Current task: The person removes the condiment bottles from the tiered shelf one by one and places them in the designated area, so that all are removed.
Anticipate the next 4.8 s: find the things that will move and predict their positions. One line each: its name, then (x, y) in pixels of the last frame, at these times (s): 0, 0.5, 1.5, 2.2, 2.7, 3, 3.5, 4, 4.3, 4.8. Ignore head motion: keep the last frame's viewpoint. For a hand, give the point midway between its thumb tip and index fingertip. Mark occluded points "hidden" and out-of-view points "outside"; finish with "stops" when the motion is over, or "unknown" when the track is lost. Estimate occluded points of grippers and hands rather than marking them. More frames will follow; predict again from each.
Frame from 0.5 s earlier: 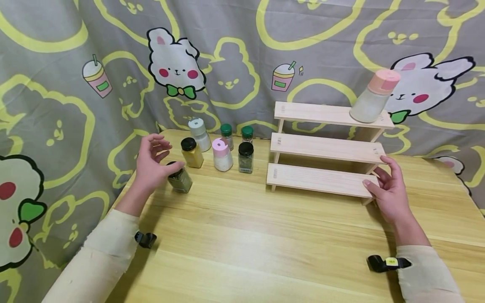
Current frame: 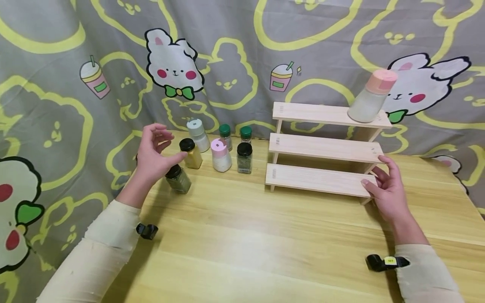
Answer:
left hand: (174, 140) (191, 125) (261, 100) (284, 91) (300, 88) (308, 87) (321, 90) (336, 91) (347, 90) (367, 94)

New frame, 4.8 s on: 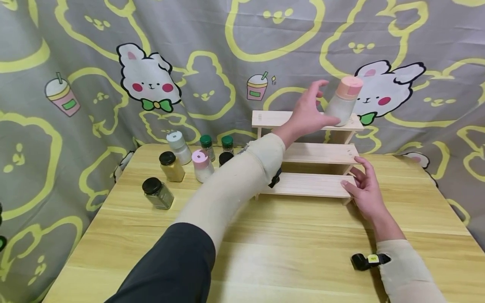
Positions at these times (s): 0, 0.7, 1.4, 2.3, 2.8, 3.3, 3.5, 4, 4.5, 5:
frosted shaker bottle with peach-pink cap: (343, 102) (345, 101) (345, 100) (344, 95) (336, 92) (325, 87) (321, 85) (304, 81) (285, 73) (262, 70)
left hand: (337, 99) (347, 98) (346, 100) (345, 94) (337, 92) (327, 87) (323, 84) (305, 80) (286, 72) (264, 70)

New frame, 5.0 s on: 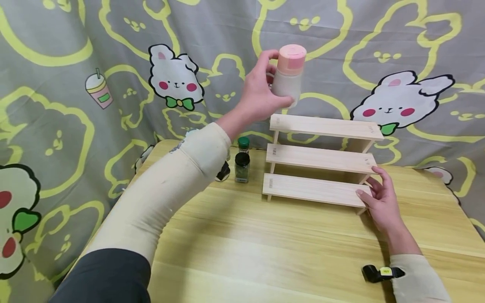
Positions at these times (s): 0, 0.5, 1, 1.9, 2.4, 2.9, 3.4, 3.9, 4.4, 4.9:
frosted shaker bottle with peach-pink cap: (288, 75) (269, 87) (251, 96) (222, 120) (218, 137) (215, 154) (217, 168) (214, 177) (213, 181) (212, 185)
left hand: (288, 75) (268, 86) (250, 96) (222, 120) (218, 137) (214, 155) (216, 169) (213, 178) (211, 182) (210, 186)

